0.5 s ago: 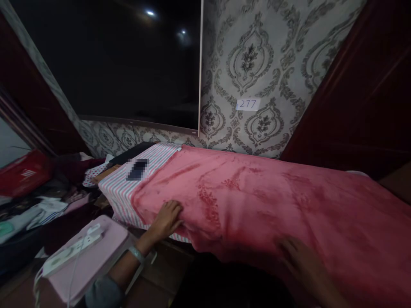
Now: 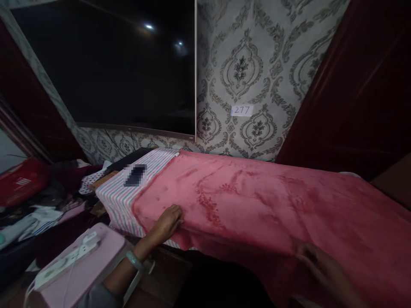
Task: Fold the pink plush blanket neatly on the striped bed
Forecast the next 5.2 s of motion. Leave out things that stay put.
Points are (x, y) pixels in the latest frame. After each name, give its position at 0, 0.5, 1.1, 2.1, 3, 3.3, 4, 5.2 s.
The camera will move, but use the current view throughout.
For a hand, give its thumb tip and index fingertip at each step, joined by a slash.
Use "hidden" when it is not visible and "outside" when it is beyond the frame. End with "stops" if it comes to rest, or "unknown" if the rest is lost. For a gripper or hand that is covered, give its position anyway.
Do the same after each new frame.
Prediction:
pink plush blanket: (257, 208) (254, 209) (251, 207) (234, 192) hidden hidden (240, 201) (257, 208)
left hand: (183, 219)/(181, 224) (182, 220)/(178, 225) (191, 191)/(193, 189) (215, 177)/(213, 173) (219, 188)/(217, 180) (219, 189)/(217, 179) (240, 237)/(236, 231) (140, 201)/(136, 202)
right hand: (295, 252)/(296, 258) (285, 257)/(289, 266) (284, 265)/(288, 268) outside unknown

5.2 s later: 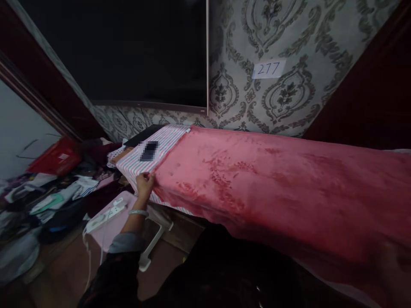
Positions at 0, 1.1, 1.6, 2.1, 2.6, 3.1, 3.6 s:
pink plush blanket: (273, 184) (274, 175) (274, 175) (274, 175) (267, 172) (255, 167) (255, 167)
left hand: (153, 174)/(149, 175) (191, 174)/(188, 163) unknown

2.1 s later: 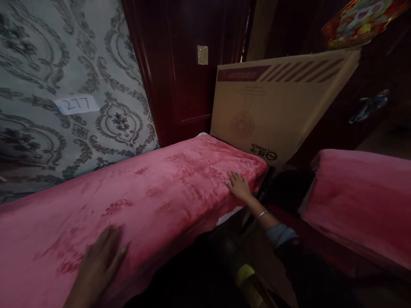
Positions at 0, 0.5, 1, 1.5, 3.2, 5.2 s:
left hand: (119, 250)/(120, 229) (167, 233)/(171, 231) (174, 203)/(174, 190) (173, 203)/(175, 192) outside/(51, 293) outside
right hand: (228, 180)/(229, 173) (230, 189)/(228, 192) (230, 161)/(231, 153) (226, 156)/(228, 152) (203, 191)/(205, 183) unknown

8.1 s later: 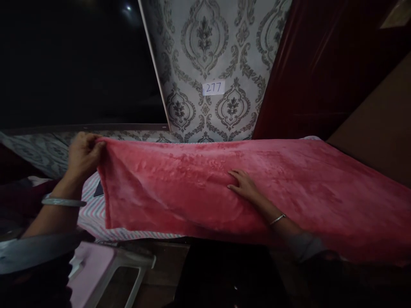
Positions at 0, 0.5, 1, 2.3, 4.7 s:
pink plush blanket: (238, 187) (239, 187) (241, 186) (248, 168) (259, 176)
left hand: (102, 145)/(105, 142) (101, 138)/(104, 135) (106, 139)/(108, 136) (102, 114)/(98, 117) unknown
right hand: (227, 184)/(226, 172) (228, 180)/(226, 175) (226, 184)/(225, 186) (285, 102)/(287, 104) (281, 181)/(278, 175)

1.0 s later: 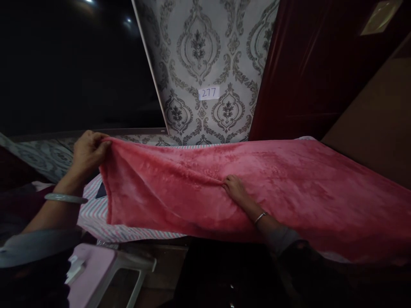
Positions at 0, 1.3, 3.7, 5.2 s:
pink plush blanket: (238, 187) (244, 169) (258, 177) (238, 160)
left hand: (109, 143)/(110, 141) (105, 121)/(102, 124) unknown
right hand: (223, 185)/(222, 186) (272, 105)/(276, 108) (275, 180)/(272, 174) (256, 162)/(248, 157)

